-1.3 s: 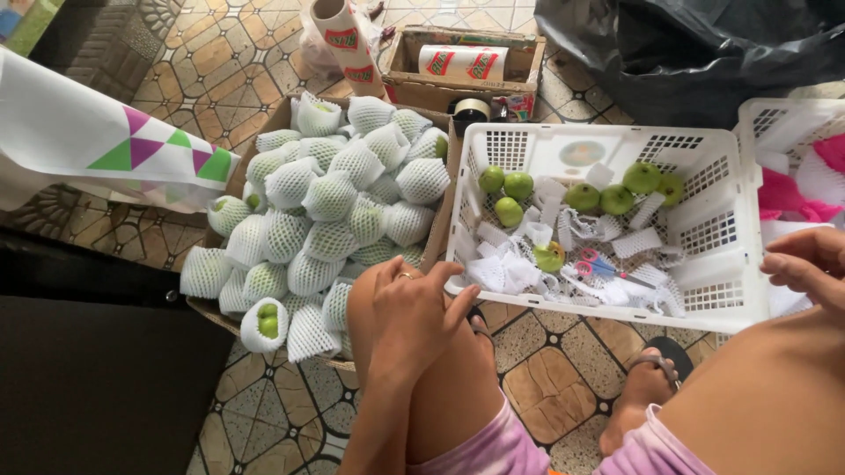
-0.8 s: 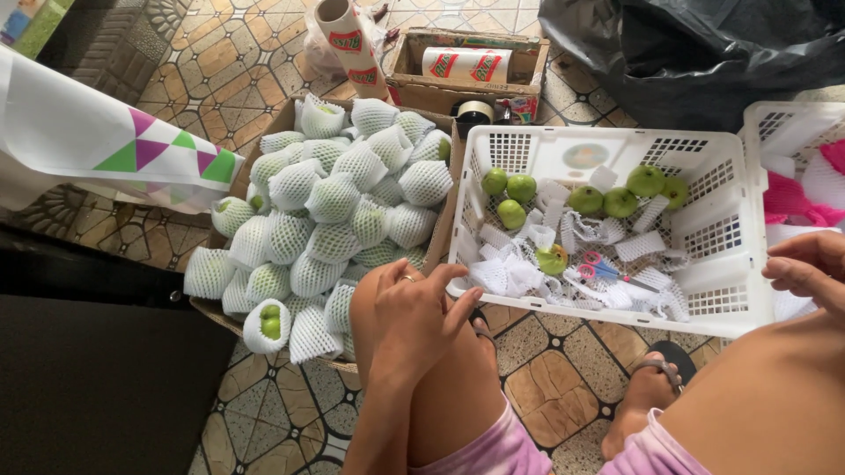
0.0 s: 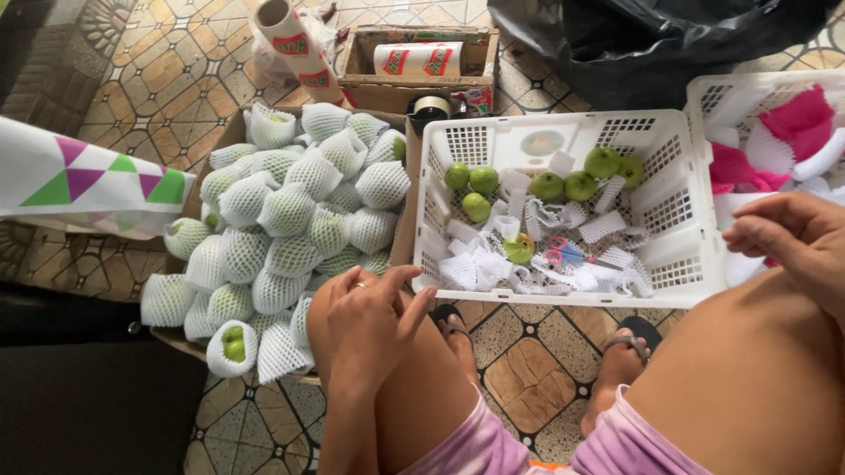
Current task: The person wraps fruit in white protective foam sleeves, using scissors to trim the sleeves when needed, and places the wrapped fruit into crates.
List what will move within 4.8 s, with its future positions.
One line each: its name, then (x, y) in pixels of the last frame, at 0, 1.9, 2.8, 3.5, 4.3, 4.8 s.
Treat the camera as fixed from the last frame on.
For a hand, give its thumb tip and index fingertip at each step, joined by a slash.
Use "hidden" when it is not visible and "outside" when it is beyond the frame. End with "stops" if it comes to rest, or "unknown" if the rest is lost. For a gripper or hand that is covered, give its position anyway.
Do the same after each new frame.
white foam net sleeve: hidden (710, 244) (776, 193) (534, 128) (439, 105) (481, 213)
green guava: (602, 162) (602, 162) (602, 162) (592, 165) (585, 166) (571, 146)
left hand: (430, 286)/(413, 268) (345, 277)/(333, 265) (526, 231)/(532, 211) (476, 93)/(481, 84) (394, 86)/(395, 82) (471, 152)/(467, 163)
right hand: (752, 226)/(741, 214) (744, 253)/(738, 259) (828, 157)/(834, 113) (515, 99)/(513, 67) (574, 174)/(595, 152) (579, 127)/(581, 134)

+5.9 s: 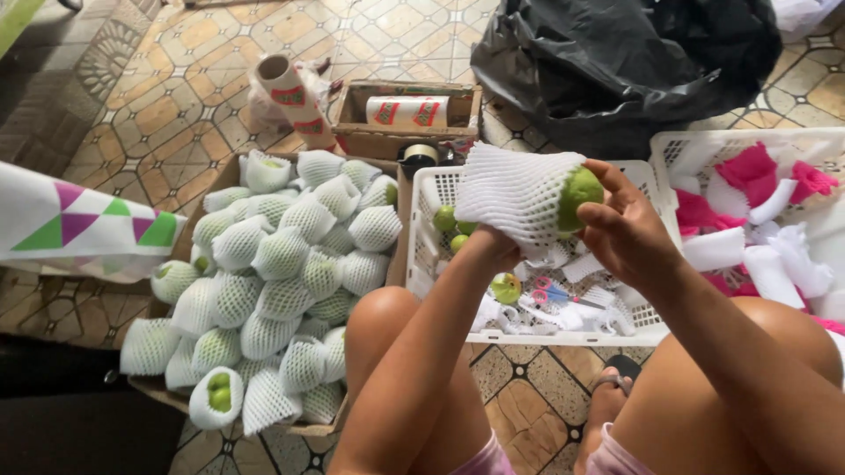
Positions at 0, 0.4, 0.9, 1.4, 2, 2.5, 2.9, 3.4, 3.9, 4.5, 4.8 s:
white foam net sleeve: (518, 195) (551, 154) (548, 169) (561, 159) (551, 146) (584, 136) (573, 145) (591, 145) (580, 149) (606, 152) (600, 154)
green guava: (576, 198) (580, 185) (559, 194) (579, 180) (563, 161) (585, 161) (568, 180) (583, 158) (569, 158) (591, 147) (587, 146)
left hand: (530, 187)/(521, 173) (520, 158)/(493, 141) (525, 192)/(536, 163) (567, 184)/(571, 175) (581, 180)/(526, 144) (573, 182)/(553, 134) (558, 166)/(561, 144) (569, 188)/(571, 136) (545, 184)/(558, 129) (563, 204)/(601, 170) (570, 185)/(543, 138)
right hand: (580, 212)/(575, 158) (599, 188)/(604, 150) (559, 218)/(578, 147) (554, 196)/(585, 138) (584, 157)/(567, 135) (601, 155)/(601, 132) (555, 209)/(587, 144) (577, 167)/(605, 127) (559, 186)/(597, 118) (589, 145)/(637, 116) (593, 150)/(636, 114)

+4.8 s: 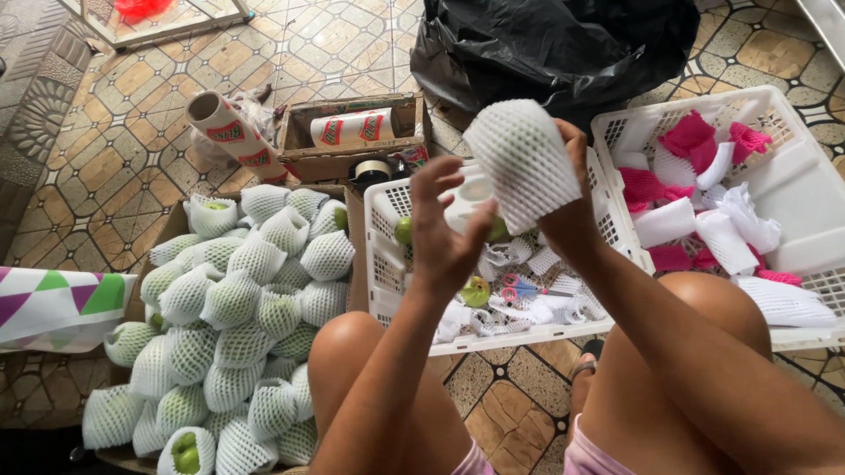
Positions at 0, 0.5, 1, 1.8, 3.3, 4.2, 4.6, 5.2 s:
white foam net sleeve: (523, 161) (481, 185) (478, 184) (449, 176) (428, 192) (462, 206) (383, 174) (420, 180)
green guava: (519, 149) (473, 179) (469, 178) (436, 176) (406, 206) (443, 214) (370, 189) (392, 182)
blue and pink scissors: (529, 290) (529, 290) (529, 290) (529, 290) (528, 176) (498, 240) (492, 245) (480, 246)
left hand: (494, 199)/(461, 155) (461, 175)/(456, 154) (442, 169)/(453, 154) (415, 170)/(401, 137) (363, 167)/(406, 167) (400, 171)/(437, 186) (310, 165)/(353, 170) (421, 177)/(379, 148)
right hand: (515, 158)/(550, 118) (489, 185)/(500, 147) (486, 197)/(494, 151) (489, 207)/(468, 193) (557, 174)/(550, 138) (498, 241)/(502, 241) (499, 290)/(480, 276) (483, 284)/(477, 290)

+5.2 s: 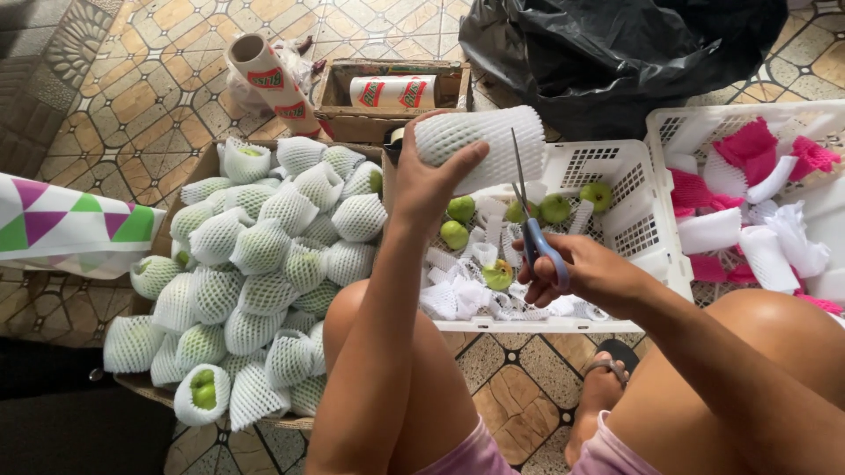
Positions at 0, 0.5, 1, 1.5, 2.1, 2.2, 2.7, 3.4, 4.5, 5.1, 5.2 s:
white foam net sleeve: (481, 145) (486, 138) (489, 140) (478, 142) (452, 130) (449, 129) (481, 146) (477, 143) (490, 149) stops
green guava: (452, 144) (456, 139) (459, 141) (453, 142) (427, 137) (424, 135) (454, 145) (448, 144) (463, 146) stops
blue and pink scissors: (529, 222) (532, 219) (533, 213) (532, 210) (523, 226) (526, 227) (533, 210) (530, 206) (537, 204) stops
left hand: (486, 141)/(441, 108) (494, 141)/(444, 104) (500, 145)/(453, 105) (483, 136)/(443, 109) (447, 120)/(415, 112) (442, 119)/(410, 112) (487, 141)/(451, 122) (475, 135)/(444, 128) (500, 151)/(460, 124) (504, 153)/(465, 126) (505, 156)/(467, 129)
right hand: (534, 258)/(519, 266) (534, 255)/(516, 260) (534, 248)/(518, 255) (537, 246)/(534, 262) (544, 267)/(523, 279) (548, 273)/(522, 282) (545, 249)/(523, 260) (536, 253)/(527, 258) (543, 236)/(528, 255) (537, 237)/(535, 257) (536, 236)/(531, 255)

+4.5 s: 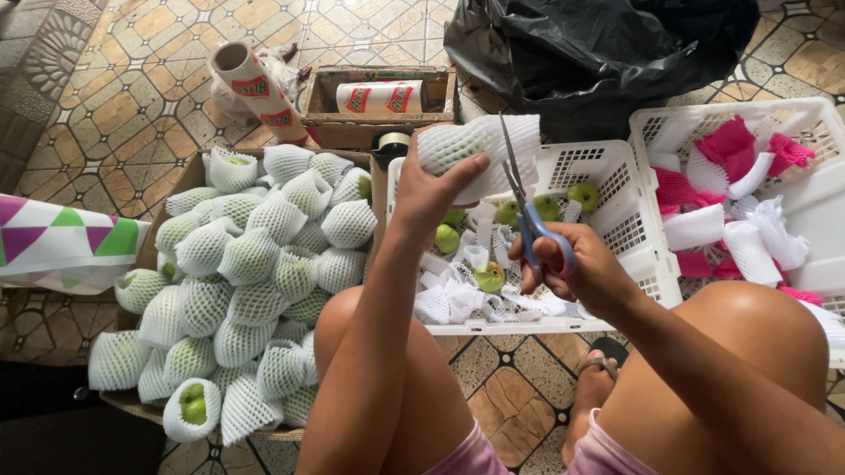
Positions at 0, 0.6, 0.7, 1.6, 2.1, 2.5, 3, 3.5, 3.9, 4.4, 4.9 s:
white foam net sleeve: (478, 154) (479, 156) (481, 156) (504, 175) (501, 176) (482, 164) (497, 164) (508, 176) (508, 175) (486, 167) (441, 141)
green guava: (452, 152) (455, 151) (458, 150) (484, 172) (484, 174) (454, 159) (473, 165) (484, 177) (484, 175) (458, 164) (417, 145)
blue and pink scissors: (526, 207) (526, 203) (526, 202) (541, 188) (545, 186) (530, 218) (546, 205) (549, 203) (551, 199) (556, 199) (514, 248)
left hand: (488, 156)/(448, 130) (492, 158)/(453, 132) (493, 161)/(455, 134) (521, 202)/(496, 146) (525, 206)/(501, 150) (489, 162)/(451, 129) (514, 195)/(483, 130) (519, 213)/(494, 138) (516, 212)/(492, 140) (491, 177)/(458, 134) (437, 138)/(401, 122)
right hand: (532, 238)/(518, 257) (526, 240)/(525, 260) (525, 239)/(521, 257) (559, 200)/(532, 234) (549, 206)/(547, 232) (532, 263)/(516, 263) (564, 242)/(533, 250) (562, 234)/(531, 248) (555, 226)/(543, 250) (548, 236)/(539, 246) (511, 295)/(508, 296)

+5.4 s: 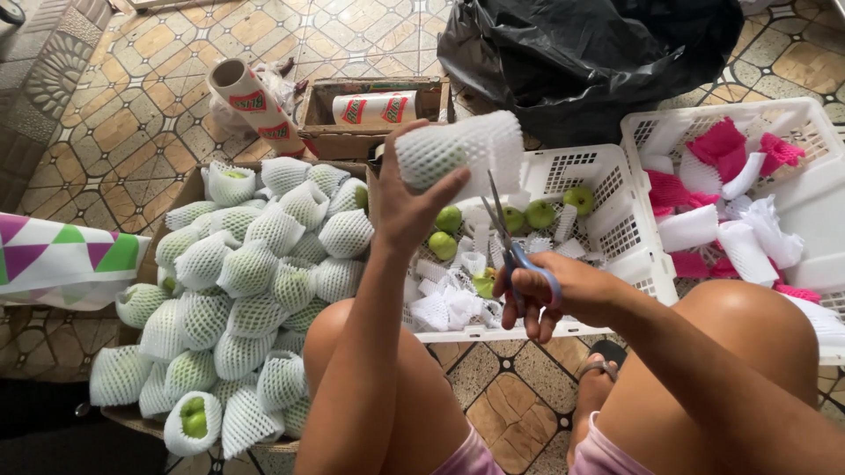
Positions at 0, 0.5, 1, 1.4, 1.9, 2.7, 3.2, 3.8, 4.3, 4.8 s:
white foam net sleeve: (459, 156) (470, 157) (473, 163) (475, 172) (471, 173) (465, 167) (477, 178) (482, 180) stops
green guava: (433, 161) (442, 159) (445, 164) (446, 172) (454, 178) (450, 174) (459, 180) (464, 184) stops
blue and pink scissors: (510, 248) (515, 239) (518, 233) (520, 230) (523, 224) (521, 222) (522, 236) (527, 222) (524, 225) (528, 218)
left hand: (476, 171)/(428, 115) (477, 173)/(436, 118) (472, 166)/(438, 129) (463, 158)/(444, 149) (446, 153)/(457, 163) (426, 140)/(453, 159) (455, 158)/(453, 148) (450, 159)/(460, 160) (447, 154)/(460, 161) (451, 154)/(467, 164)
right hand: (510, 269)/(500, 294) (508, 258)/(506, 286) (512, 260)/(514, 284) (513, 261)/(517, 283) (514, 253)/(520, 271) (509, 260)/(520, 275) (505, 268)/(504, 271) (514, 251)/(513, 271) (508, 260)/(505, 264) (512, 250)/(513, 268)

